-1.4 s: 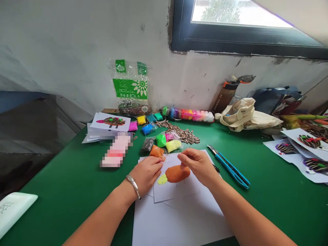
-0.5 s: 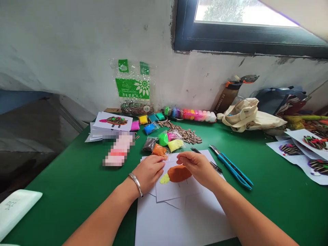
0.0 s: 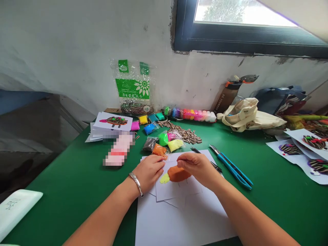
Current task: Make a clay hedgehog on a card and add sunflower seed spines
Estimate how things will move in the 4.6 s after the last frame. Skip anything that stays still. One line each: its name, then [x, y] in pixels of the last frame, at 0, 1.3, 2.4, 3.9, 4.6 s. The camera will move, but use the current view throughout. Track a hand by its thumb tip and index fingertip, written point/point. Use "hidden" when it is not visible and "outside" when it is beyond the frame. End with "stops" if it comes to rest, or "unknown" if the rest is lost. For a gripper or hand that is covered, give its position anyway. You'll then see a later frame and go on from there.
right hand: [180, 163]/[179, 166] [173, 174]/[170, 178] [167, 175]/[163, 176] [173, 177]/[167, 182] [173, 180]/[166, 184]

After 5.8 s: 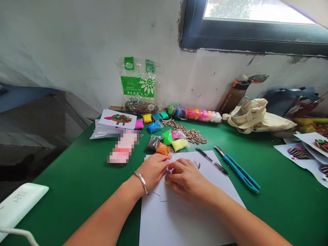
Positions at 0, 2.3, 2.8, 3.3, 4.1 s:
right hand: [173, 183]/[168, 184] [174, 170]/[172, 175] [173, 171]/[169, 176] [170, 171]/[166, 177] [166, 173]/[163, 179]

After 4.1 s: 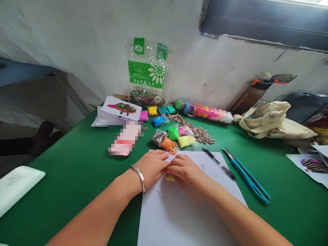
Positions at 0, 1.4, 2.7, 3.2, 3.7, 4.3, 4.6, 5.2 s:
white card with clay hedgehog: [174, 184] [174, 185] [178, 182] [178, 181] [178, 182] [178, 181] [180, 179] [183, 180]
left hand: [167, 168]/[173, 168] [167, 169]/[174, 168] [167, 173]/[173, 170] [167, 173]/[173, 170] [167, 173]/[174, 169] [167, 172]/[174, 168] [167, 172]/[173, 169] [165, 175]/[177, 171]
right hand: [170, 171]/[166, 176] [170, 175]/[168, 180] [180, 171]/[180, 175] [180, 168]/[180, 174] [179, 168]/[180, 175] [178, 170]/[177, 174] [180, 166]/[180, 171] [189, 172]/[185, 180]

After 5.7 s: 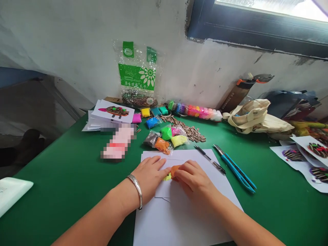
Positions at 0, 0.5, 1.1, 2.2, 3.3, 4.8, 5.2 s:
white card with clay hedgehog: [174, 180] [171, 182] [170, 183] [168, 184] [165, 185] [178, 177] [179, 177]
left hand: [155, 179]/[172, 169] [157, 180]/[171, 170] [157, 183]/[171, 170] [157, 182]/[170, 173] [154, 181]/[170, 169] [167, 175]/[172, 168] [169, 174]/[173, 165]
right hand: [178, 176]/[174, 179] [176, 180]/[169, 180] [175, 180]/[168, 181] [172, 176]/[166, 179] [169, 178]/[164, 179] [184, 163]/[179, 166] [186, 162]/[181, 165]

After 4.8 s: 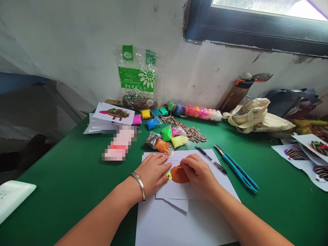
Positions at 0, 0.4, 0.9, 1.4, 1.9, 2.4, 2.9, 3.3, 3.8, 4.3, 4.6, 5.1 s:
single sunflower seed: hidden [181, 164] [183, 162] [183, 161] [182, 163] [181, 163] [181, 162] [182, 161] [188, 155] stops
left hand: [168, 176]/[173, 169] [170, 175]/[174, 166] [170, 171]/[174, 162] [172, 172]/[175, 162] [172, 172]/[174, 163] [159, 175]/[168, 173] [157, 182]/[168, 171] [152, 185]/[168, 171] [151, 183]/[169, 168] stops
right hand: [184, 163]/[180, 167] [187, 162]/[182, 165] [189, 160]/[184, 164] [189, 160]/[184, 163] [187, 162]/[183, 165] [187, 162]/[182, 165] [187, 162]/[182, 165] [188, 161]/[184, 163] [194, 156]/[189, 156] [192, 156]/[186, 157] [191, 157]/[185, 157] [205, 170]/[195, 165]

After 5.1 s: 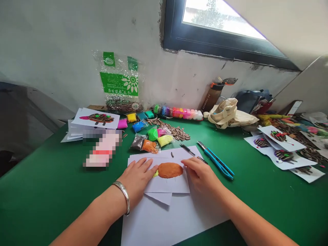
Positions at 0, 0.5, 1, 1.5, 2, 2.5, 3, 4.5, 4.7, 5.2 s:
white card with clay hedgehog: [168, 174] [168, 175] [168, 174] [168, 175] [162, 177] [162, 176] [162, 177] [157, 181] stops
right hand: [189, 166]/[179, 163] [188, 172]/[177, 169] [186, 170]/[175, 169] [186, 170]/[175, 170] [165, 171]/[164, 172] [170, 177]/[163, 174] [166, 170]/[161, 168] [163, 179]/[153, 173] [163, 180]/[153, 176] [161, 184]/[156, 180]

